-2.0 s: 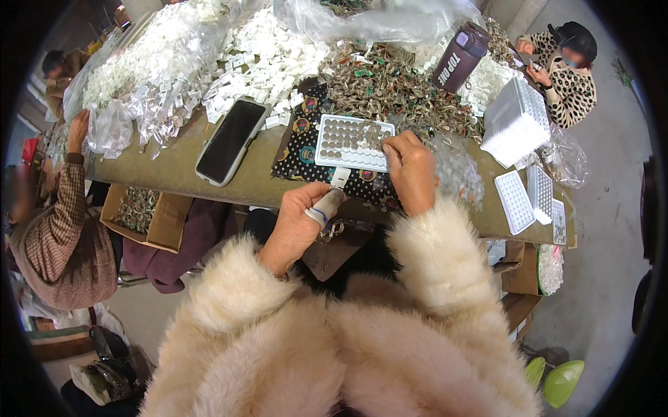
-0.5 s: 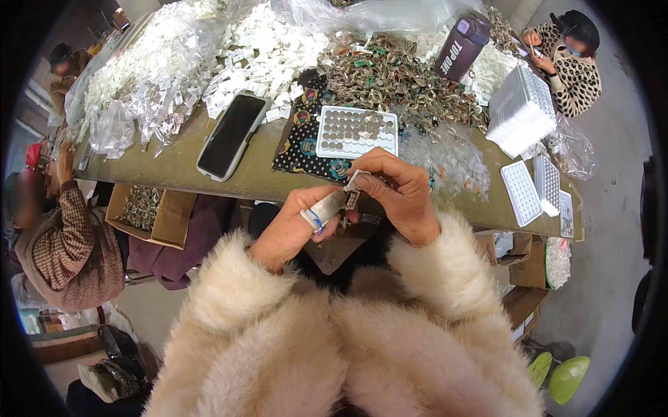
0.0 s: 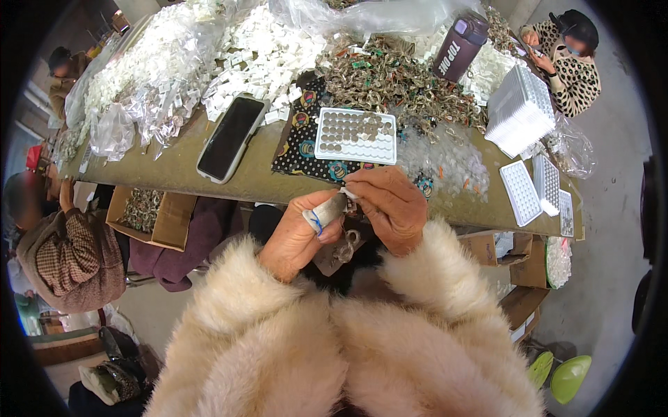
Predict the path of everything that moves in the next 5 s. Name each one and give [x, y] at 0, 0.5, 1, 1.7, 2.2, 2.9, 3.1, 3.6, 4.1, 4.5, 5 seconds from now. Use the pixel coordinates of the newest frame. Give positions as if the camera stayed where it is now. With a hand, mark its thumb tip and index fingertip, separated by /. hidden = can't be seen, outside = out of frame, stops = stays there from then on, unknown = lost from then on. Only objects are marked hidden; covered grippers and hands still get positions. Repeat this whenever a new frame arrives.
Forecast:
LED string light with white battery case: [348, 217] [348, 238] [354, 245] [340, 223] [348, 213] [327, 201] [321, 199] [345, 204] [342, 209] [333, 223] [333, 217]
left hand: [341, 204]/[347, 208] [342, 213]/[350, 214] [341, 224]/[348, 229] [323, 201]/[345, 207] [333, 213]/[345, 196] [302, 176]/[323, 186] [301, 177]/[329, 176] [338, 183]/[348, 184] [347, 198]/[358, 193] [345, 201]/[354, 198] [330, 192]/[346, 189]
right hand: [355, 199]/[351, 185] [348, 225]/[353, 204] [350, 232]/[355, 210] [401, 181]/[395, 175] [402, 174]/[405, 171] [390, 175]/[395, 171] [393, 174]/[397, 172] [386, 174]/[378, 167] [366, 192]/[349, 175] [363, 207]/[339, 181] [356, 197]/[358, 190]

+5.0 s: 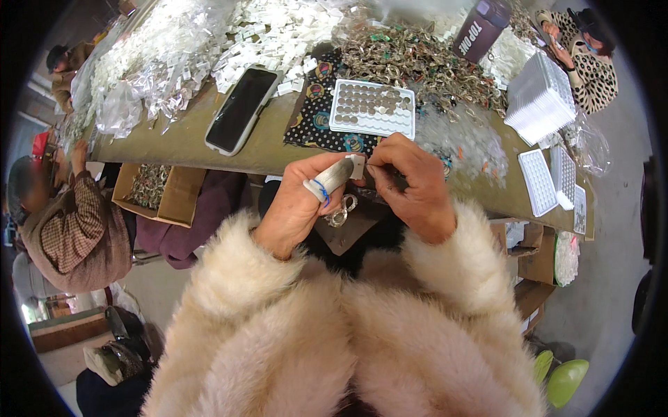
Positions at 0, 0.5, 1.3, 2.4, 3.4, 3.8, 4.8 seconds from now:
LED string light with white battery case: [348, 192] [349, 197] [299, 189] [317, 208] [316, 167] [311, 168] [349, 152]
coiled LED wire with circuit board: hidden hidden hidden [467, 92] [356, 125] [349, 119] [381, 104]
left hand: [345, 164]/[363, 163] [352, 182]/[361, 165] [286, 157]/[310, 151] [330, 150]/[347, 158] [311, 103]/[332, 105] [300, 99]/[328, 99] [358, 93]/[373, 100]
right hand: [372, 172]/[376, 164] [367, 185]/[375, 179] [431, 92]/[432, 81] [461, 87]/[464, 85] [365, 129]/[363, 112] [367, 122]/[361, 99] [397, 104]/[406, 91]

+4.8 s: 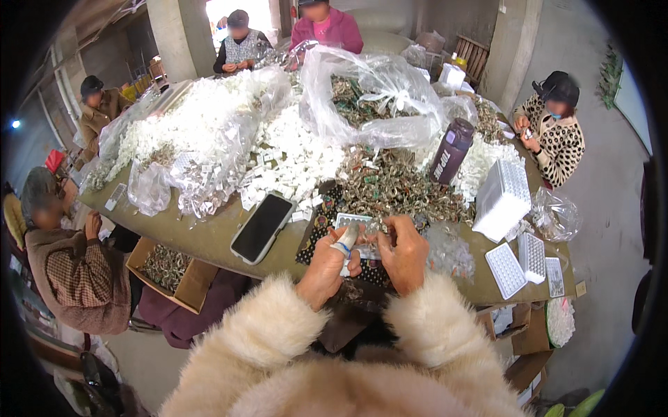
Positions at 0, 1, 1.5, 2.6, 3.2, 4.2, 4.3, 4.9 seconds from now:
LED string light with white battery case: [345, 271] [346, 276] [347, 275] [343, 298] [343, 298] [325, 284] [329, 289] [325, 309]
coiled LED wire with circuit board: [369, 235] [377, 230] [373, 232] [376, 256] [375, 258] [350, 239] [362, 248] [369, 276]
left hand: [354, 227]/[364, 231] [355, 228]/[364, 232] [352, 227]/[361, 224] [367, 254]/[368, 252] [368, 255]/[366, 256] [339, 233]/[345, 235] [351, 243]/[357, 244] [355, 272]/[364, 268]
right hand: [381, 233]/[388, 223] [390, 237]/[391, 227] [385, 241]/[387, 231] [379, 253]/[380, 243] [380, 251]/[382, 242] [417, 226]/[423, 216] [404, 232]/[404, 217] [386, 249]/[380, 243]

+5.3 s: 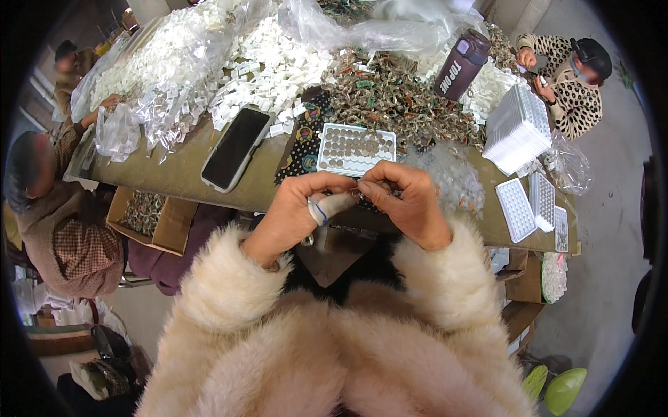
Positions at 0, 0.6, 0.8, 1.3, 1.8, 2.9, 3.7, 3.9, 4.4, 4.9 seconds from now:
LED string light with white battery case: [308, 239] [316, 263] [308, 262] [287, 214] [271, 174] [305, 242] [312, 253] [318, 259] [328, 256] [320, 252]
coiled LED wire with circuit board: [360, 198] [350, 233] [347, 237] [356, 220] [364, 226] [354, 228] [336, 216] [336, 226] stops
white hinged plastic battery case: hidden hidden hidden hidden [290, 120] [335, 191] [319, 192] [317, 187] [321, 190] [329, 187]
left hand: [349, 197]/[353, 186] [351, 219]/[356, 215] [349, 230]/[356, 223] [303, 135]/[309, 128] [291, 125]/[293, 122] [336, 209]/[337, 202] [329, 199]/[333, 182] [322, 195]/[331, 181] [324, 197]/[335, 183] [323, 202]/[335, 198]
right hand: [363, 186]/[367, 187] [363, 215]/[360, 204] [359, 224]/[354, 214] [379, 191]/[379, 180] [363, 191]/[363, 178] [354, 215]/[334, 173] [349, 208]/[350, 200] [347, 208]/[347, 201] [345, 203]/[350, 199] [340, 221]/[331, 188]

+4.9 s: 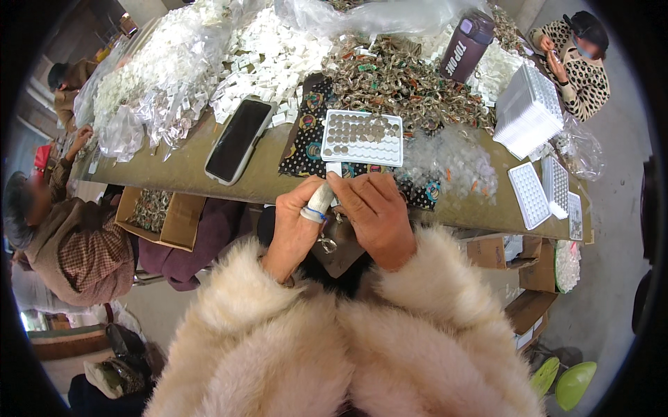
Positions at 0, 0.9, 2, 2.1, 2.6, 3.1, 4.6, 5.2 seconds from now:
LED string light with white battery case: [327, 242] [302, 232] [312, 229] [313, 232] [317, 233] [301, 233] [312, 242] [315, 237]
coiled LED wire with circuit board: [338, 213] [311, 200] [314, 195] [317, 199] [320, 201] [307, 203] [324, 207] [325, 210]
white hinged plastic battery case: [334, 174] [306, 161] [313, 153] [319, 154] [322, 156] [309, 163] [324, 163] [324, 170]
small silver button battery: hidden hidden [335, 154] [326, 161] [322, 166] hidden hidden hidden
left hand: [328, 190]/[341, 185] [310, 176]/[322, 172] [317, 172]/[327, 172] [320, 175]/[330, 172] [324, 178]/[331, 173] [303, 173]/[314, 176] [325, 181]/[332, 174] [330, 188]/[335, 175]
right hand: [347, 210]/[335, 176] [341, 158]/[341, 149] [340, 157]/[340, 152] [334, 166]/[335, 157] [331, 170]/[329, 166] [337, 152]/[337, 153] [339, 172]/[341, 164] [337, 179]/[337, 174]

